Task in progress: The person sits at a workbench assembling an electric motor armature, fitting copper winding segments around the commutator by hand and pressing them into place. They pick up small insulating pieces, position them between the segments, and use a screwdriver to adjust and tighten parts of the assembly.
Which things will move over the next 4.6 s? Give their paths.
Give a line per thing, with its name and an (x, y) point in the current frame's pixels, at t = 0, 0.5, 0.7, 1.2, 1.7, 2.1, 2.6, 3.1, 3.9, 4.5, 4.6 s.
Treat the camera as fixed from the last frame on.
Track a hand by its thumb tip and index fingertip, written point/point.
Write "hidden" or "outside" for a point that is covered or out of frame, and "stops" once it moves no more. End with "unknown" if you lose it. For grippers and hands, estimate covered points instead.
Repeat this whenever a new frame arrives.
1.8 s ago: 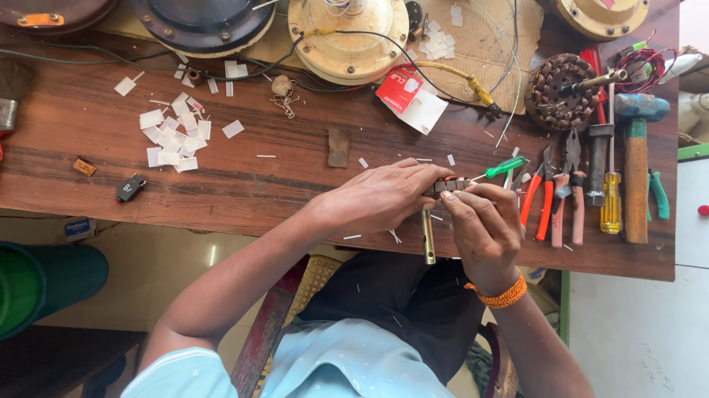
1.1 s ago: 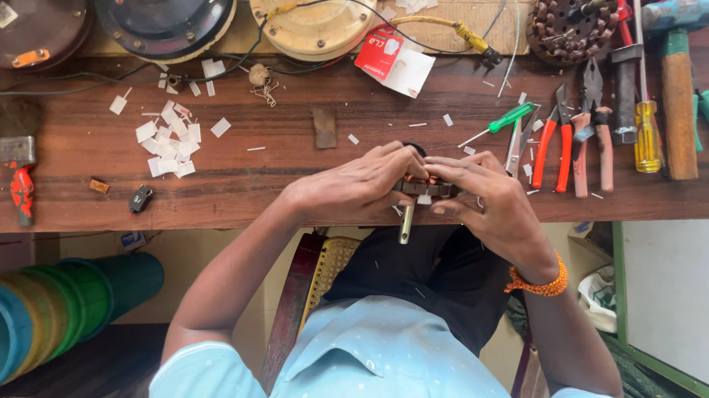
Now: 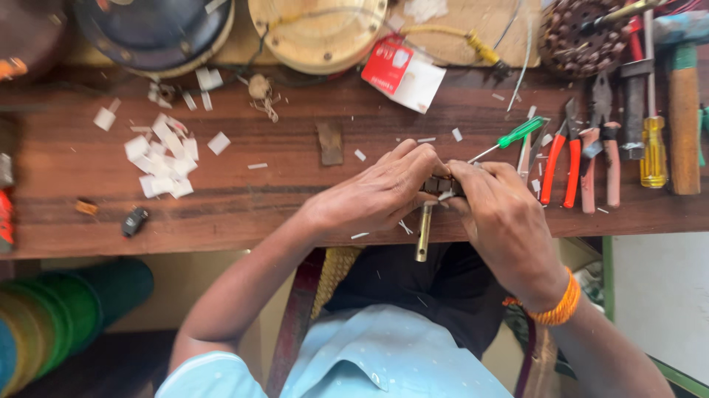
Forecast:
copper-wound armature with shaft: (439, 185) (431, 180) (432, 184) (427, 185) (427, 194) (426, 201) (430, 188) (436, 177) (421, 193) (430, 178) (428, 177)
small white insulating piece: (445, 196) (446, 195) (449, 195) (446, 199) (447, 208) (448, 211) hidden hidden (494, 243) (468, 222) (463, 218)
left hand: (430, 205)/(439, 177) (432, 200)/(447, 171) (447, 221)/(449, 171) (444, 202)/(445, 174) (446, 211)/(447, 183) (449, 214)/(442, 193) (449, 203)/(451, 179) (430, 194)/(439, 175) (411, 222)/(440, 201) (433, 211)/(456, 183) (434, 210)/(457, 185)
right hand: (448, 208)/(450, 169) (447, 205)/(457, 161) (450, 205)/(458, 160) (448, 205)/(454, 162) (448, 212)/(456, 170) (450, 218)/(450, 185) (453, 201)/(455, 172) (487, 200)/(492, 177) (505, 247)/(499, 238) (478, 242)/(484, 236) (461, 226)/(467, 217)

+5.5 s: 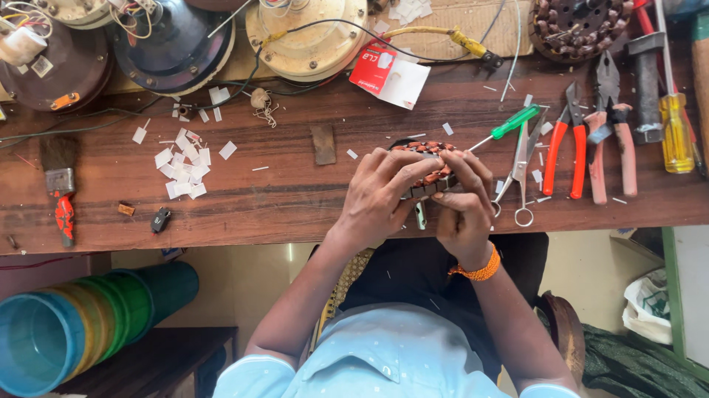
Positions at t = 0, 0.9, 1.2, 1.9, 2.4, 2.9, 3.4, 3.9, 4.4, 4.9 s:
steel scissors: (518, 169) (518, 169) (518, 169) (518, 169) (518, 169) (518, 169) (518, 169) (518, 169) (518, 169) (514, 201)
small white insulating piece: outside outside outside outside (437, 53) (448, 140) (457, 221) (419, 284) (438, 315) (465, 294)
left hand: (419, 196)/(438, 166) (436, 199)/(441, 157) (373, 188)/(357, 151) (266, 197)/(267, 190) (282, 198)/(279, 192) (285, 194)/(280, 186) (306, 199)/(310, 190) (405, 284)/(417, 280) (433, 317)/(448, 305) outside
right hand: (444, 185)/(443, 193) (442, 178)/(457, 184) (470, 189)/(483, 182) (532, 83)/(519, 75) outside outside (466, 224)/(506, 179) (436, 279)/(438, 249) (486, 217)/(535, 187) (497, 248)/(535, 212)

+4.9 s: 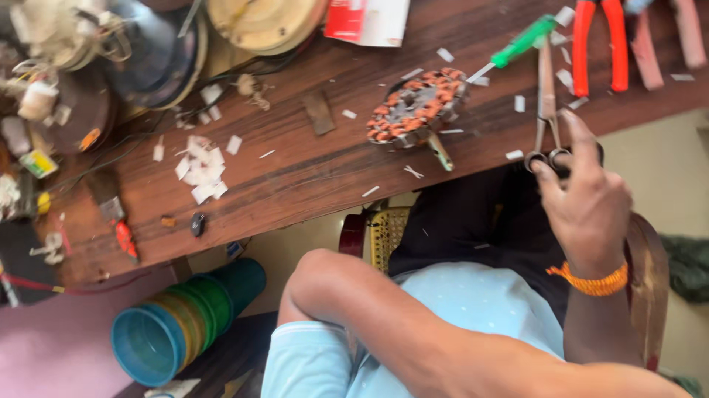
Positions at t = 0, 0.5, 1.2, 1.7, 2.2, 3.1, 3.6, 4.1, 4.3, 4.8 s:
steel scissors: (547, 108) (618, 182) (515, 218) (510, 217) (530, 203) (527, 219) (603, 112) (541, 58) stops
small white insulating piece: (509, 222) (539, 186) (525, 167) (513, 167) (525, 170) (525, 177) (506, 196) (495, 189) (490, 181) (500, 191)
left hand: (613, 375)/(661, 375) (511, 183)/(523, 171) (506, 163)/(508, 160) (497, 162)/(499, 161) (506, 167)/(500, 162) (514, 170)/(518, 163) (491, 190)/(495, 183) (485, 180)/(487, 176) (475, 180)/(475, 176) (491, 181)/(494, 175)
right hand: (536, 166)/(573, 113) (559, 227)/(556, 211) (511, 281)/(490, 238) (512, 273)/(493, 247) (512, 264)/(503, 226) (517, 276)/(504, 251) (583, 160)/(592, 113) (519, 165)/(507, 138) (492, 184)/(491, 165) (504, 184)/(512, 177)

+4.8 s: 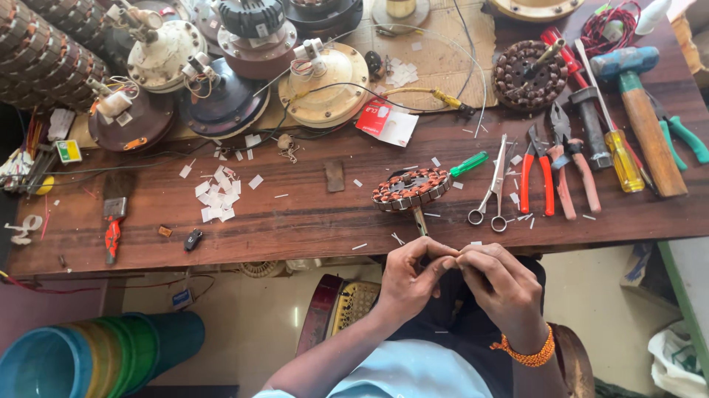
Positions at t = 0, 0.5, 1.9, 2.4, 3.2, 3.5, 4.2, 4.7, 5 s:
small white insulating piece: (456, 259) (460, 245) (453, 257) (442, 264) (424, 247) (404, 263) (382, 300) (403, 293) (463, 294)
left hand: (451, 261)/(454, 257) (450, 248)/(451, 243) (450, 259)/(448, 251) (434, 270)/(436, 267) (413, 249)/(419, 243) (391, 259)/(394, 248) (369, 301)/(370, 285) (396, 302)/(400, 293) (424, 260)/(423, 227)
right hand: (461, 262)/(466, 255) (465, 248)/(464, 237) (452, 256)/(462, 249) (447, 286)/(450, 271) (425, 244)/(428, 239) (409, 263)/(416, 259) (411, 302)/(415, 305) (415, 301)/(410, 303) (473, 294)/(466, 290)

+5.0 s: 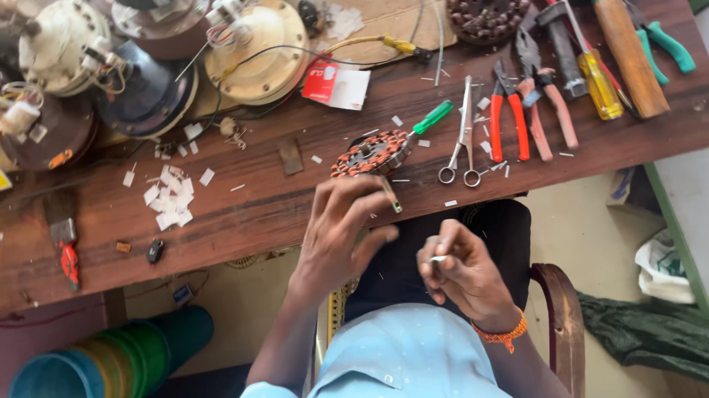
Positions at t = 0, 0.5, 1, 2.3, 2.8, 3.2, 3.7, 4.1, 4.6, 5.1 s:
copper-wound armature with shaft: (371, 156) (376, 160) (376, 163) (383, 154) (383, 153) (386, 148) (386, 151) (387, 147) (388, 170) (382, 182)
small white insulating piece: (440, 259) (453, 220) (390, 163) (391, 158) (389, 158) (387, 155) (390, 157) (385, 154) (395, 179) (396, 192)
left hand: (392, 233)/(384, 200) (383, 174)/(369, 121) (388, 174)/(382, 136) (384, 165)/(388, 139) (384, 166)/(383, 141) (386, 162)/(383, 139) (388, 166)/(384, 142) (389, 159)/(377, 145) (394, 190)/(395, 153) (400, 196)/(374, 171)
right hand: (450, 259)/(443, 253) (455, 214)/(464, 213) (405, 163)/(399, 159) (404, 160)/(399, 154) (403, 160)/(394, 154) (404, 161)/(388, 152) (414, 165)/(390, 155) (401, 160)/(380, 152) (400, 178)/(413, 141) (396, 194)/(394, 158)

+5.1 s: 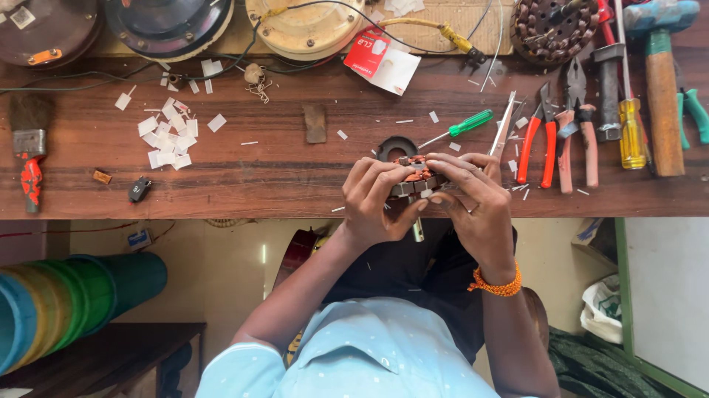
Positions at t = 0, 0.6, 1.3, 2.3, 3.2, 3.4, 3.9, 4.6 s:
copper-wound armature with shaft: (415, 180) (412, 176) (411, 174) (414, 177) (401, 182) (407, 169) (400, 133) (427, 158)
green-handled screwdriver: (458, 129) (458, 129) (458, 129) (458, 129) (458, 129) (458, 129) (458, 129) (457, 110)
left hand: (428, 199)/(409, 168) (427, 195)/(406, 170) (426, 201)/(407, 176) (426, 203)/(407, 178) (396, 222)/(400, 185) (399, 194)/(389, 156) (405, 150)/(374, 105) (429, 176)/(425, 103)
right hand: (424, 196)/(432, 159) (422, 192)/(429, 159) (422, 196)/(425, 162) (424, 195)/(427, 163) (405, 217)/(419, 186) (405, 196)/(423, 169) (419, 181)/(410, 167) (446, 120)/(454, 84)

